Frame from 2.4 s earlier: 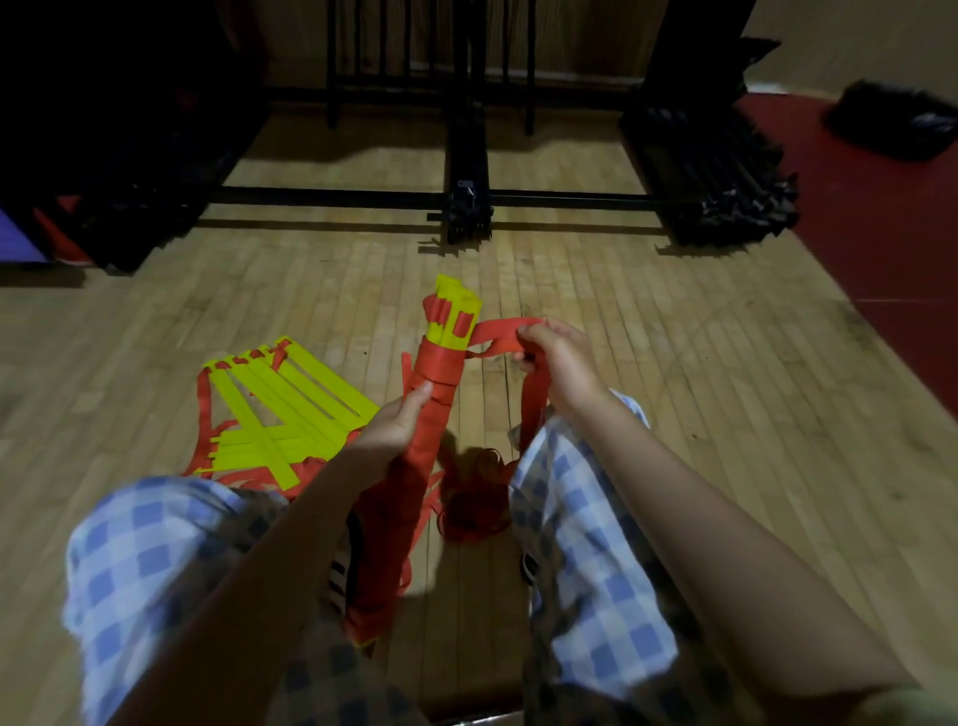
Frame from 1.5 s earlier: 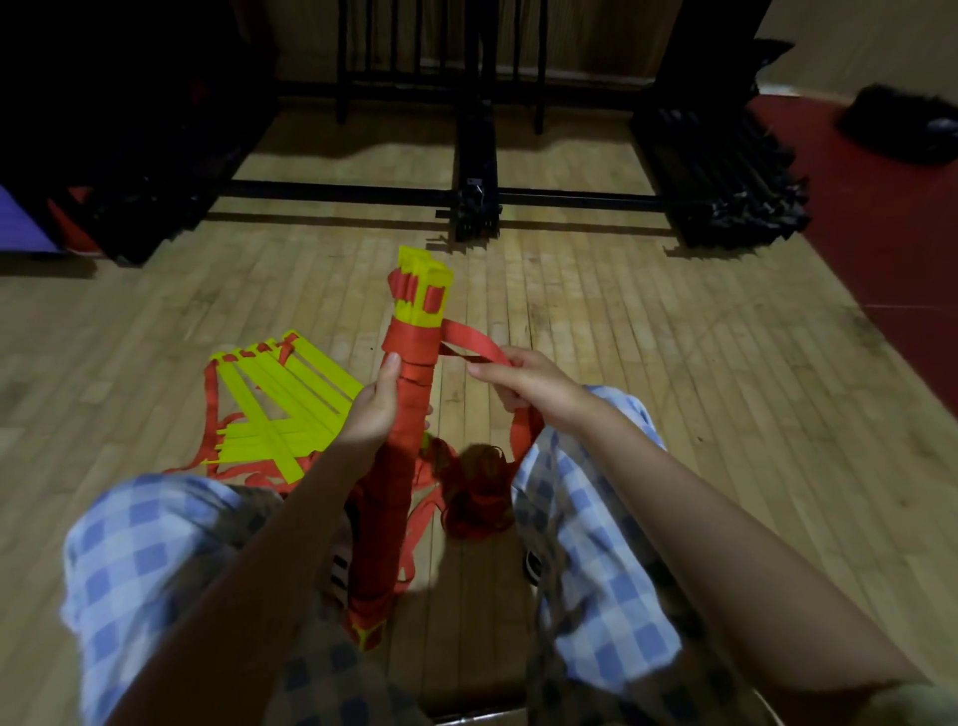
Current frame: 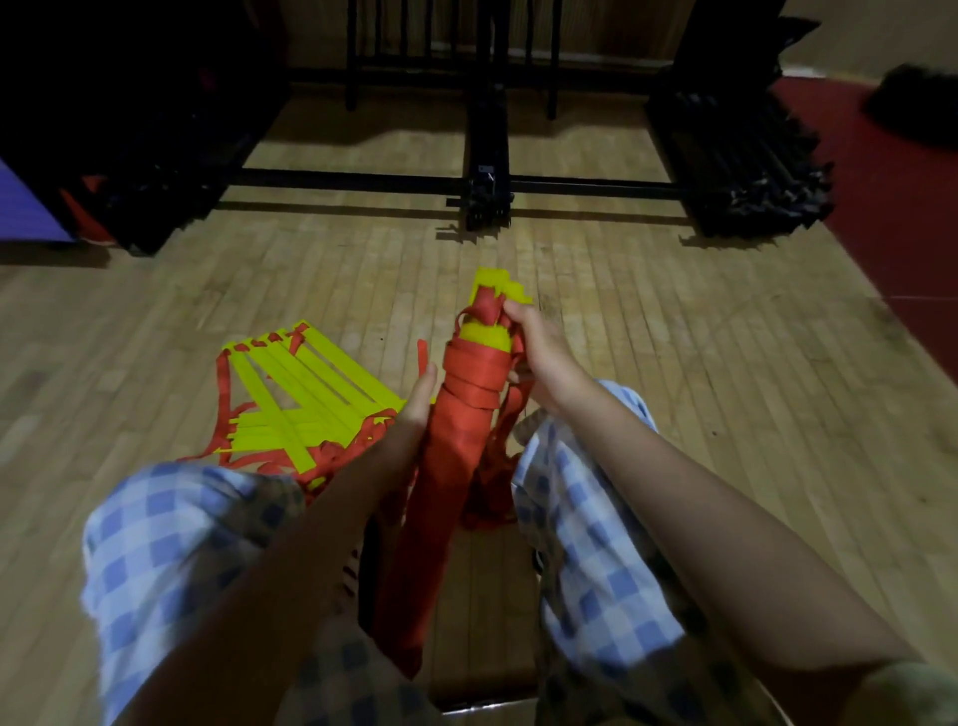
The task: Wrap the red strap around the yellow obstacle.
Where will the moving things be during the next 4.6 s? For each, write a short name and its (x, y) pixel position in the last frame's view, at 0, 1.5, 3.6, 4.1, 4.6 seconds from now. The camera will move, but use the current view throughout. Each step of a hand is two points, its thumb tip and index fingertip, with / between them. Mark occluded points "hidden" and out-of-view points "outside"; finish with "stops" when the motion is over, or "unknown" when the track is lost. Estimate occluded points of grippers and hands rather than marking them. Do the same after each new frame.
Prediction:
yellow slat bundle wrapped in red: (452, 457) (443, 464) (458, 456) (439, 455) (432, 453)
red strap: (515, 392) (518, 408) (502, 479) (530, 395) (520, 371)
right hand: (502, 303)/(501, 331) (481, 316)/(497, 346) (488, 308)/(476, 312) (494, 327)/(518, 346) (492, 353)/(493, 343)

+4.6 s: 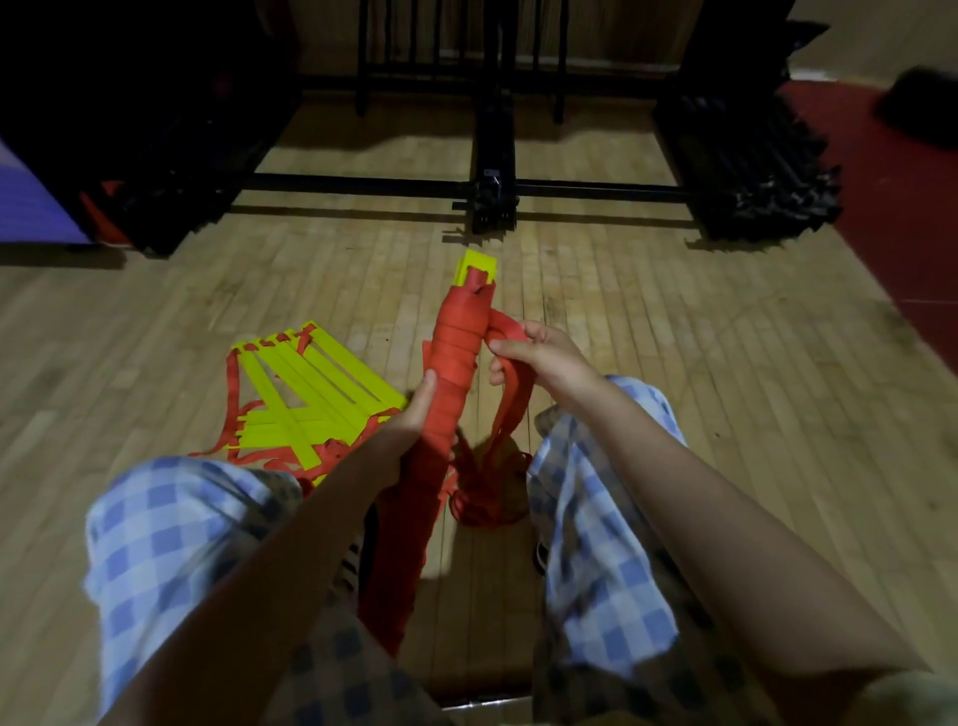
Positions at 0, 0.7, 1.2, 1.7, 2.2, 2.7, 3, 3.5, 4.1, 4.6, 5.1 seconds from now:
yellow slat bundle wrapped in red: (430, 446) (430, 433) (414, 425) (438, 441) (439, 434) (448, 438) (466, 419) (447, 429) (436, 422) (429, 420) (479, 454)
red strap: (516, 367) (505, 382) (497, 353) (503, 360) (511, 406) (495, 424) (515, 397) (526, 400) (531, 374) (529, 391) (520, 432)
left hand: (439, 379)/(461, 436) (445, 354)/(455, 401) (422, 339)/(439, 371) (463, 373)/(470, 381) (433, 350)/(466, 376) (434, 359)/(466, 393) (446, 375)/(501, 445) (465, 391)/(471, 429) (456, 383)/(459, 413) (457, 383)/(451, 412) (468, 405)/(488, 417)
right hand: (489, 349)/(491, 339) (474, 360)/(471, 358) (477, 362)/(473, 353) (483, 344)/(482, 356) (473, 335)/(485, 349) (460, 330)/(463, 338) (505, 296)/(490, 308) (501, 323)/(510, 338) (513, 354)/(509, 355) (503, 358)/(508, 355) (474, 321)/(487, 352)

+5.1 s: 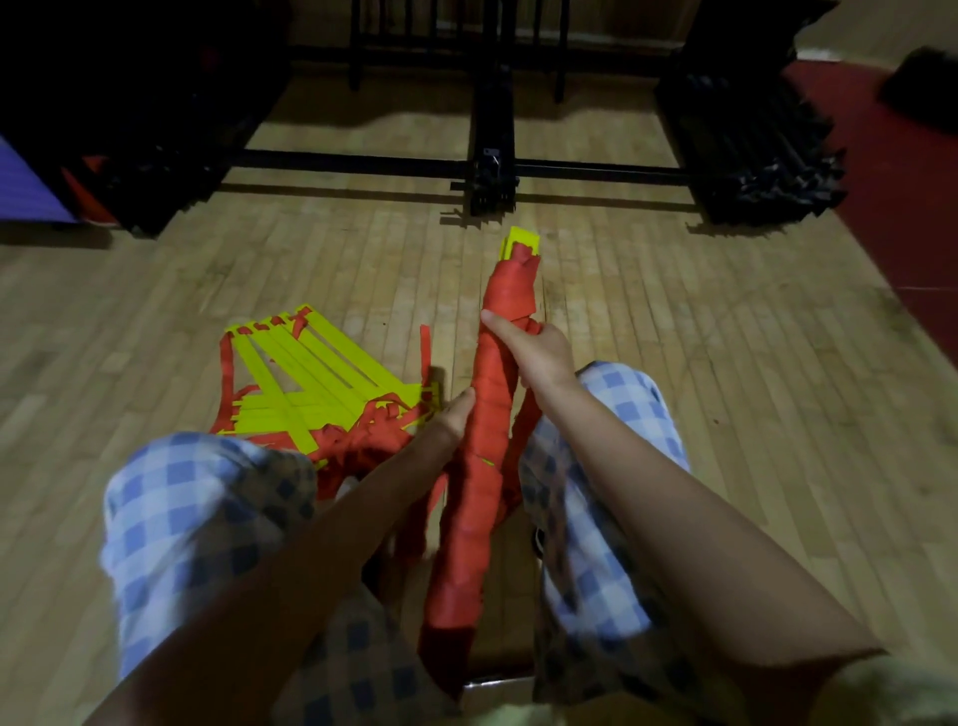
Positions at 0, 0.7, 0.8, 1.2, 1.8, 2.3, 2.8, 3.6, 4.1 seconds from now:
yellow slat bundle wrapped in red: (484, 442) (470, 412) (468, 412) (446, 422) (474, 428) (465, 408) (464, 414) (414, 414) (420, 409)
red strap: (525, 419) (516, 393) (516, 394) (533, 388) (528, 415) (531, 411) (538, 414) (488, 360) (486, 355)
left hand: (472, 391)/(491, 404) (460, 351)/(505, 418) (460, 354)/(503, 418) (456, 370)/(468, 428) (460, 378)/(484, 403) (446, 360)/(479, 398) (456, 356)/(491, 420) (394, 333)/(432, 391) (405, 335)/(439, 391)
right hand: (480, 306)/(492, 337) (498, 286)/(495, 308) (495, 288)/(490, 316) (497, 324)/(493, 344) (484, 316)/(500, 352) (478, 318)/(490, 314) (481, 323)/(495, 339) (492, 371)/(492, 371) (490, 358)/(492, 374)

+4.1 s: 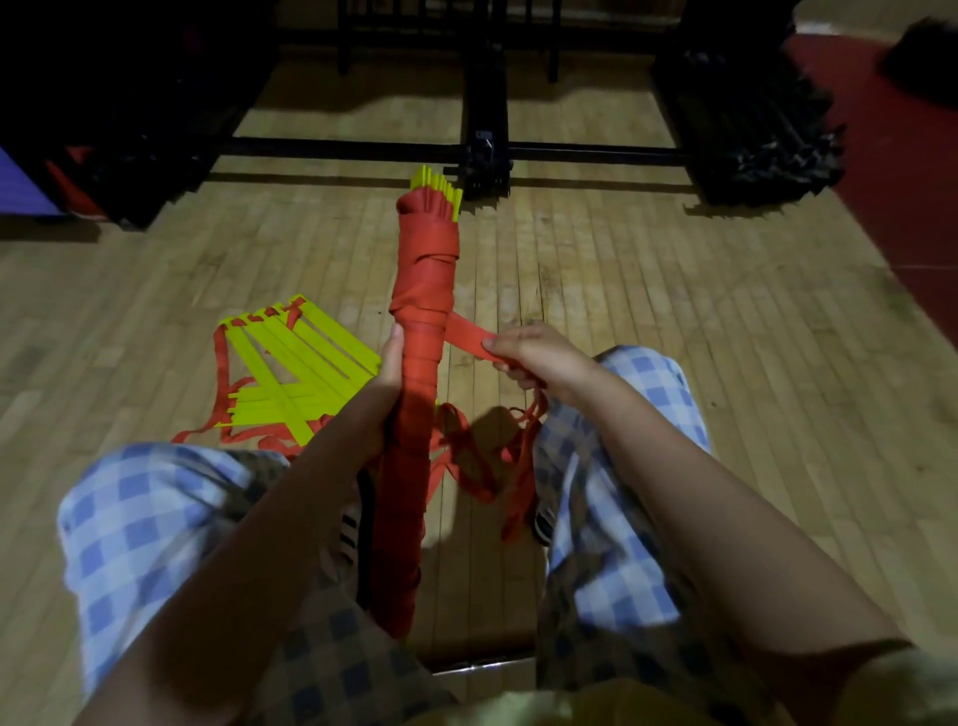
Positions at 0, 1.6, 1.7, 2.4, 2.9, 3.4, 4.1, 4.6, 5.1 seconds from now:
yellow slat bundle wrapped in red: (413, 397) (478, 407) (475, 395) (436, 389) (436, 377) (387, 361) (302, 335) (361, 381) (359, 343)
red strap: (479, 341) (515, 429) (510, 415) (500, 353) (503, 362) (462, 362) (462, 364) (435, 400) (441, 373)
right hand: (484, 344)/(485, 360) (455, 308)/(462, 325) (463, 297)/(463, 316) (491, 323)/(478, 337) (482, 331)/(470, 339) (458, 351)/(454, 375) (485, 384)/(492, 404) (479, 366)/(480, 386) (428, 346)/(418, 371)

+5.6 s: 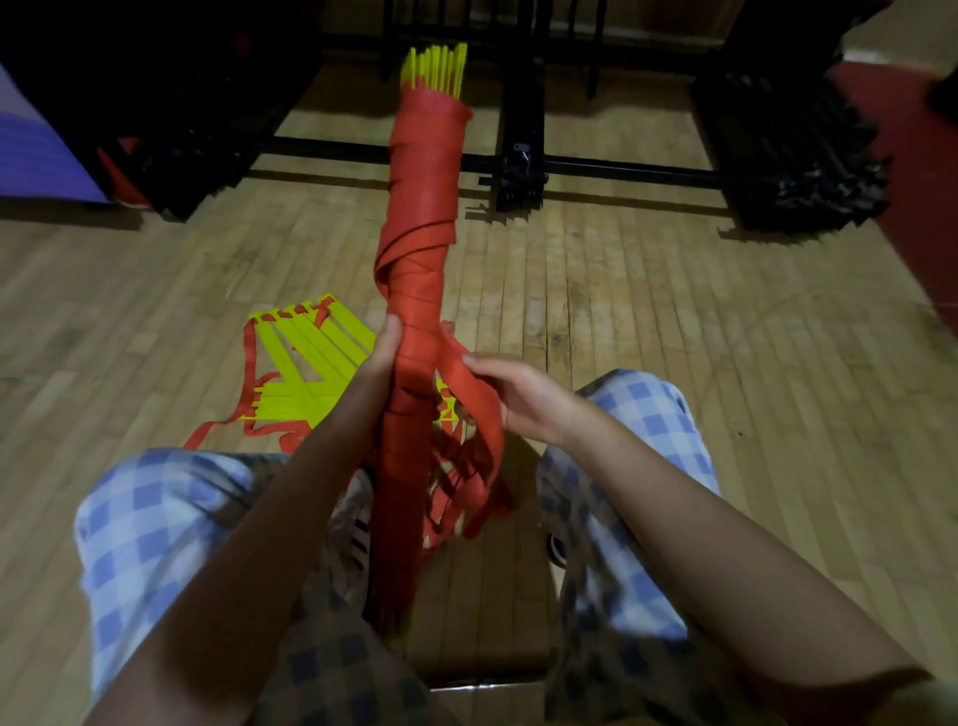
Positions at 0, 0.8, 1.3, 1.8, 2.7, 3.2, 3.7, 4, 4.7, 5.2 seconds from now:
yellow slat bundle wrapped in red: (413, 352) (435, 395) (451, 406) (476, 419) (482, 393) (462, 380) (475, 414) (496, 405) (478, 388) (486, 404)
red strap: (476, 389) (494, 362) (518, 363) (535, 449) (539, 409) (530, 397) (537, 461) (534, 453) (532, 423) (517, 470)
left hand: (404, 318)/(459, 346) (462, 353)/(469, 377) (439, 349)/(481, 402) (472, 381)/(490, 407) (464, 358)/(505, 428) (440, 346)/(487, 411) (453, 381)/(492, 407) (478, 402)/(487, 397) (450, 360)/(493, 401) (461, 387)/(477, 391)
right hand: (455, 362)/(429, 368) (489, 352)/(498, 372) (504, 338)/(507, 353) (489, 335)/(499, 373) (500, 323)/(501, 365) (503, 359)/(512, 377) (490, 364)/(501, 397) (494, 351)/(496, 380) (489, 362)/(493, 396) (477, 358)/(484, 380)

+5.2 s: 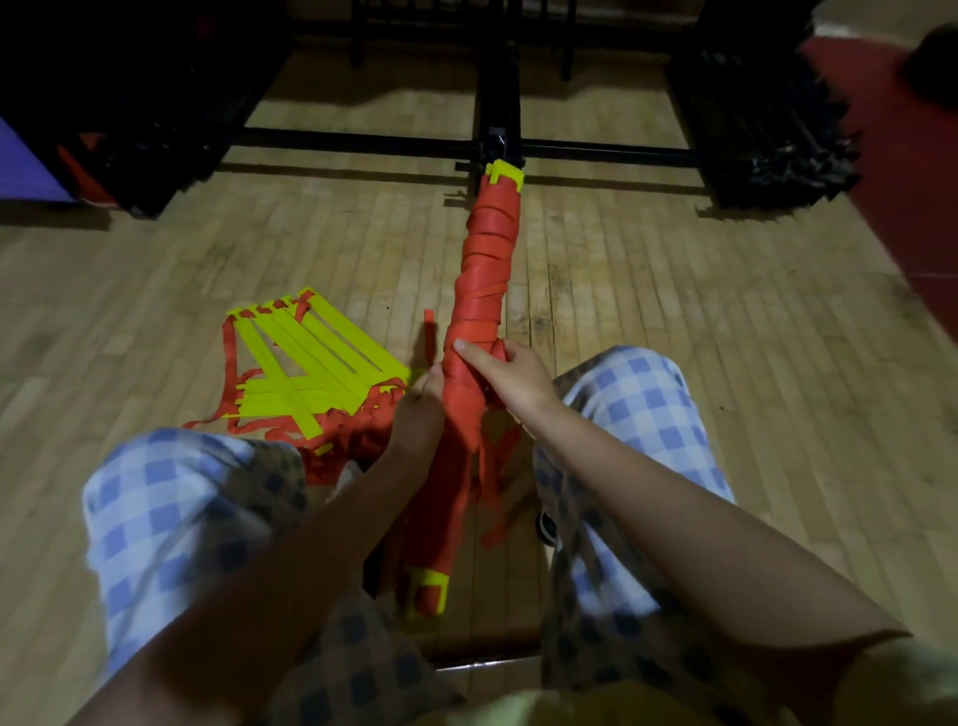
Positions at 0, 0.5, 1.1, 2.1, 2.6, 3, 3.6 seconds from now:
yellow slat bundle wrapped in red: (464, 386) (485, 374) (482, 345) (488, 361) (485, 367) (476, 370) (467, 357)
red strap: (497, 449) (493, 471) (518, 411) (517, 428) (514, 421) (528, 410) (520, 421)
left hand: (439, 371)/(456, 374) (432, 346)/(469, 362) (445, 354)/(480, 411) (436, 356)/(431, 388) (463, 347)/(498, 417) (446, 352)/(478, 391) (425, 348)/(434, 354)
right hand: (452, 340)/(461, 362) (488, 319)/(486, 341) (487, 312)/(486, 336) (508, 311)/(507, 337) (495, 310)/(498, 340) (480, 318)/(479, 355) (478, 320)/(477, 344)

